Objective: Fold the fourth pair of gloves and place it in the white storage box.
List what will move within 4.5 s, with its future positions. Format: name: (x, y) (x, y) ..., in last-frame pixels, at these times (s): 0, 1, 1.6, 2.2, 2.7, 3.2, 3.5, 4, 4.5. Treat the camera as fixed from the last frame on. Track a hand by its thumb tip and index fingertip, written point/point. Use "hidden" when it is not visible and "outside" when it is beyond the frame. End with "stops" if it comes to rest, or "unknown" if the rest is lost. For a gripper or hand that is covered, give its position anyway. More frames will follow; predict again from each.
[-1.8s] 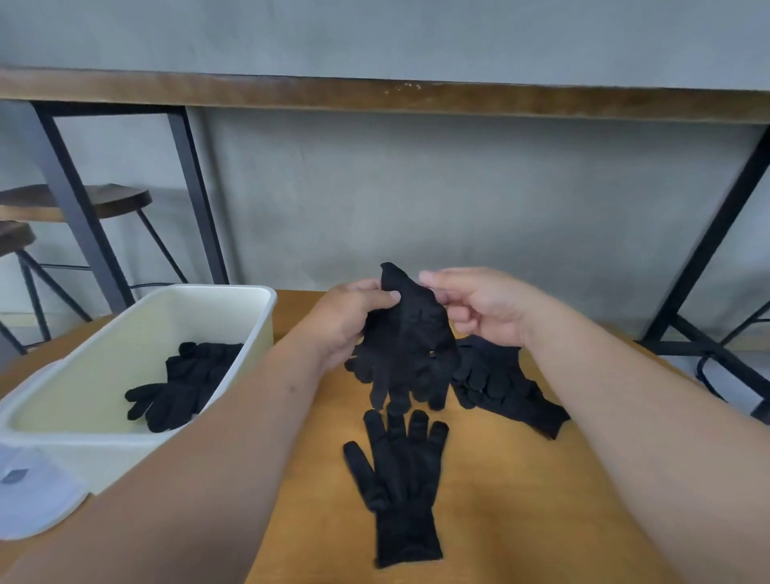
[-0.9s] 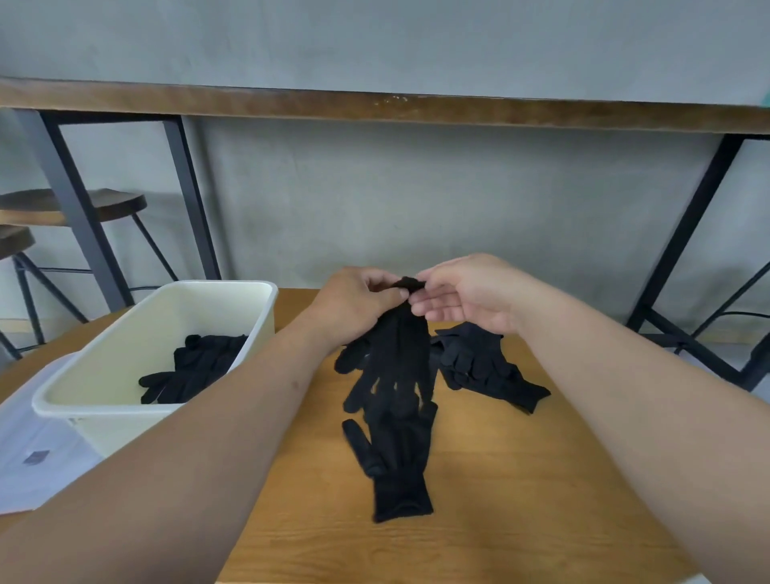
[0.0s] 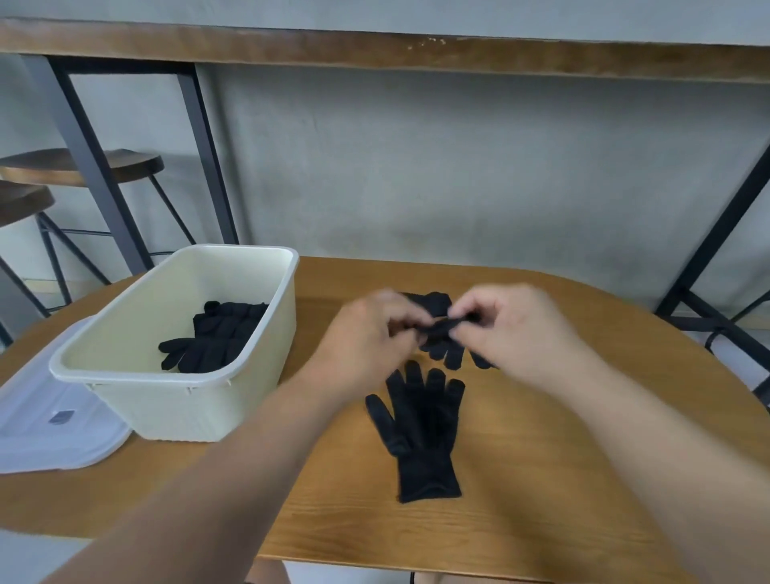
black knit glove: (440, 328) (423, 427) (421, 426) (433, 421) (432, 422) (433, 425) (431, 426) (433, 422) (434, 417)
left hand: (421, 330)/(437, 323) (424, 495)/(421, 450) (395, 436)/(394, 417) (431, 422)/(427, 385) (433, 452)/(432, 416) (440, 476)/(442, 419) (438, 486)/(436, 424) (444, 496)/(437, 425) (439, 483)/(430, 454)
right hand: (452, 330)/(449, 330) (423, 477)/(408, 462) (418, 477)/(411, 482) (420, 468)/(418, 481) (441, 443)/(430, 454) (409, 353)/(415, 349) (413, 357)/(408, 361) (425, 357)/(425, 365) (434, 353)/(424, 363)

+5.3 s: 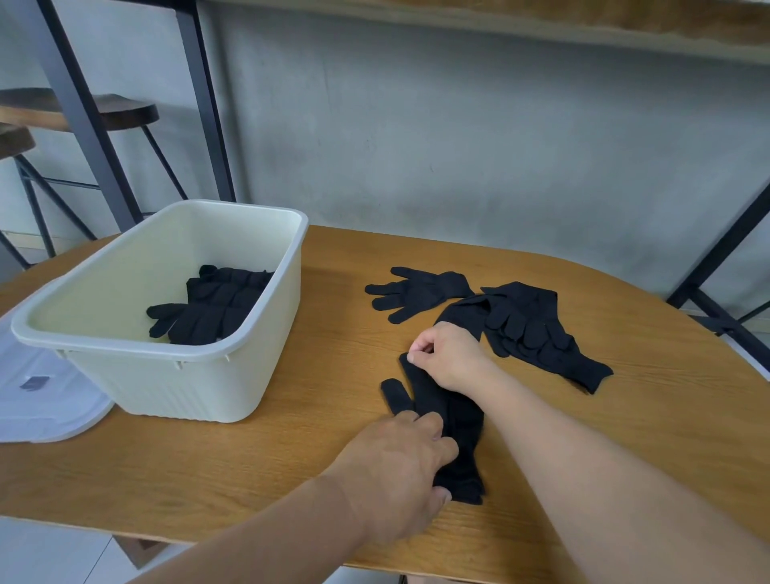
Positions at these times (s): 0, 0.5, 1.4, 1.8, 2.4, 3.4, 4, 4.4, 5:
black knit glove: (451, 415) (454, 413) (453, 417) (454, 417) (452, 430) (448, 419) (443, 426) (442, 428) (445, 434)
left hand: (460, 480)/(452, 449) (463, 478)/(452, 447) (450, 484)/(465, 456) (453, 482)/(457, 460) (443, 472)/(447, 469) (450, 436)/(448, 422) (430, 414)/(432, 410) (438, 410)/(443, 410) (447, 416)/(430, 426)
right hand: (409, 351)/(409, 361) (420, 339)/(421, 341) (490, 373)/(477, 372) (467, 482)/(448, 456) (459, 487)/(447, 481) (452, 436)/(437, 418) (454, 420)/(453, 415) (454, 419)/(440, 409) (457, 425)/(446, 431)

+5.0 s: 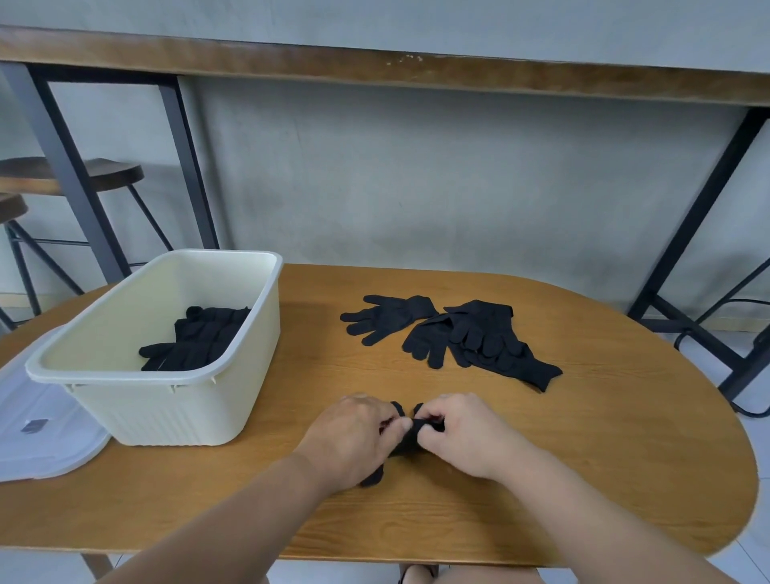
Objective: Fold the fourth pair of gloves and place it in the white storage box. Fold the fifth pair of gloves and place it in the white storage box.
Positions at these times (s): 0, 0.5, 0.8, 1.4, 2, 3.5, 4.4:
black knit glove: (409, 435) (399, 420) (398, 422) (398, 413) (179, 259) (190, 338) (173, 363)
black knit glove: (409, 437) (399, 422) (398, 424) (398, 415) (185, 263) (191, 341) hidden
left hand: (409, 418)/(396, 429) (384, 408)/(392, 393) (399, 430)/(401, 415) (388, 418)/(383, 407) (172, 261)/(180, 251) (158, 343)/(165, 341) (385, 306)/(381, 305)
right hand: (419, 426)/(412, 433) (405, 393)/(407, 395) (408, 414)/(400, 403) (403, 413)/(408, 426) (196, 263)/(205, 270) (199, 330)/(217, 337) (432, 266)/(434, 294)

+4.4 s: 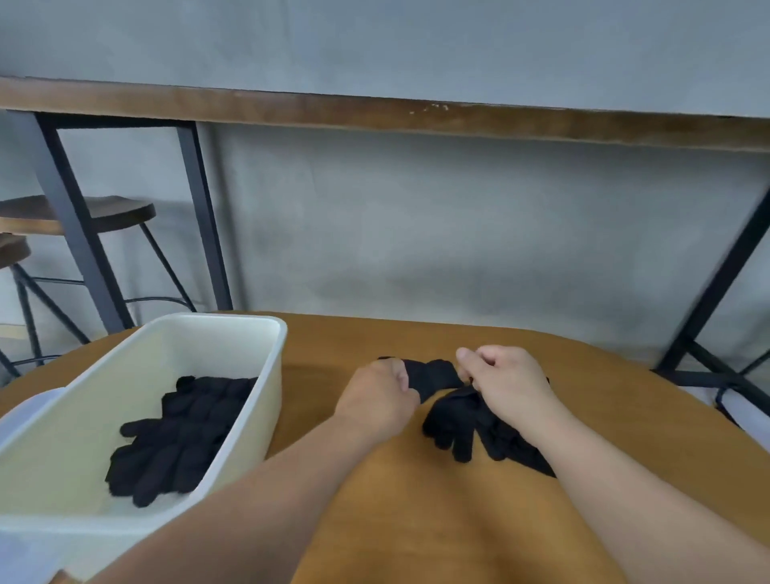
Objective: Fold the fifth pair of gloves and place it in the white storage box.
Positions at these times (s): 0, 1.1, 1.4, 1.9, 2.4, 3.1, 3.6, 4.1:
black knit glove: (423, 376) (438, 363) (443, 381) (413, 419) (389, 496) (404, 540) stops
black knit glove: (518, 417) (518, 417) (518, 417) (518, 417) (518, 417) (518, 417) (518, 417) (535, 397)
left hand: (405, 391)/(400, 393) (453, 368)/(442, 362) (449, 370)/(453, 366) (421, 360)/(424, 361) (385, 575)/(397, 556) (414, 496)/(409, 507) (481, 371)/(483, 382) (508, 366)/(497, 355)
right hand: (462, 347)/(464, 382) (442, 352)/(443, 356) (452, 350)/(448, 362) (434, 363)/(431, 371) (405, 579)/(387, 575) (441, 482)/(436, 496) (540, 374)/(548, 396) (528, 365)/(547, 370)

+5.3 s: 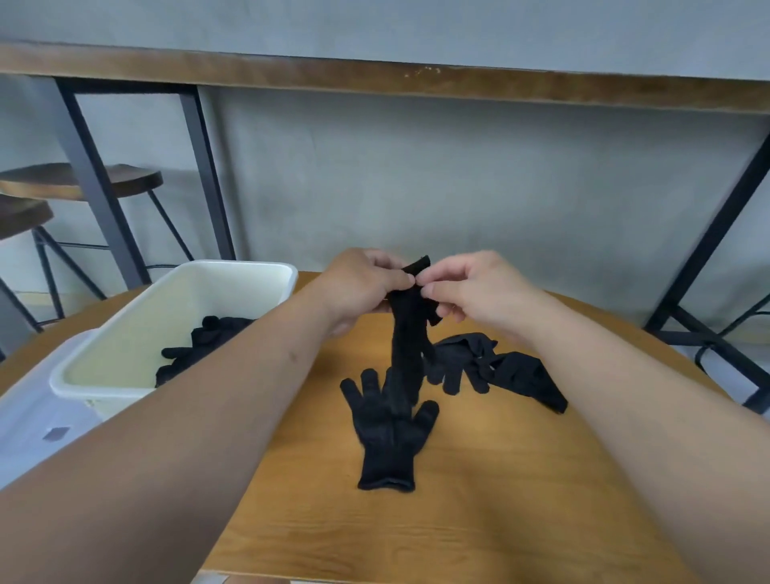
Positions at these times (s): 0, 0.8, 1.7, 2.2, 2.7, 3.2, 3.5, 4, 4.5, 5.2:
black knit glove: (410, 325) (392, 379) (374, 420) (372, 418) (374, 416) (367, 409) (372, 412) (376, 415) (376, 419) (380, 431)
left hand: (414, 278)/(414, 276) (382, 384)/(394, 375) (383, 477)/(382, 446) (343, 390)/(331, 378) (348, 374)/(339, 381) (327, 384)/(328, 380) (372, 363)/(353, 360) (361, 351)/(364, 355) (367, 366)/(364, 360) (399, 428)/(392, 404)
right hand: (428, 289)/(416, 281) (412, 376)/(401, 377) (388, 464)/(376, 459) (379, 475)/(373, 454) (384, 463)/(381, 466) (384, 447)/(375, 447) (386, 451)/(372, 445) (393, 462)/(380, 463) (394, 456)/(381, 455) (406, 461)/(397, 463)

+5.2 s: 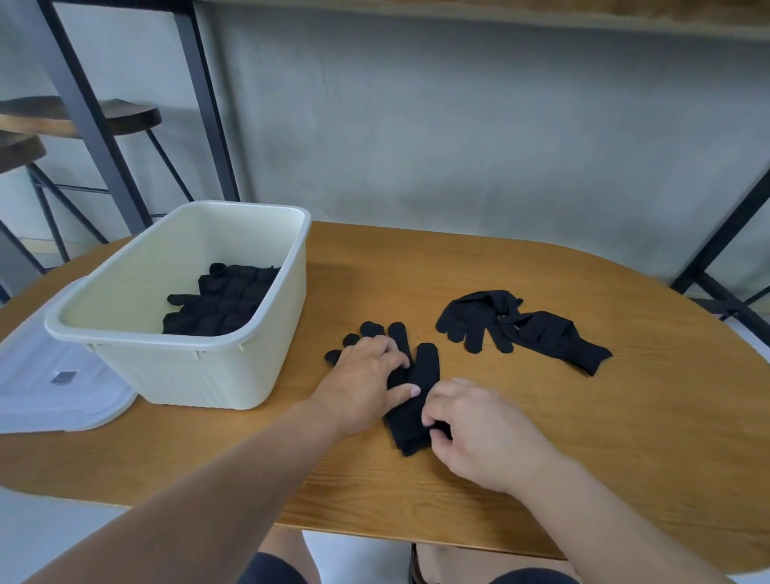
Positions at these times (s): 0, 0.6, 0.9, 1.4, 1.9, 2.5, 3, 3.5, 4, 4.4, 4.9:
black knit glove: hidden hidden (408, 393) (413, 391) (417, 397) (417, 390) (417, 391) (411, 397) (407, 399) (404, 401) (397, 381)
left hand: (420, 385)/(411, 360) (420, 449)/(418, 414) (420, 443)/(422, 416) (411, 433)/(420, 430) (408, 404)/(406, 403) (415, 390)/(416, 392) (417, 421)/(421, 401) (400, 388)/(400, 382) (414, 419)/(409, 382) (395, 381)/(399, 375) (392, 378)/(388, 385)
right hand: (428, 419)/(418, 420) (428, 422)/(419, 424) (426, 442)/(416, 421) (422, 448)/(408, 423) (421, 411)/(416, 416) (419, 395)/(424, 400) (426, 424)/(412, 399) (420, 393)/(421, 385) (412, 414)/(408, 383) (416, 390)/(404, 385) (404, 363)/(394, 362)

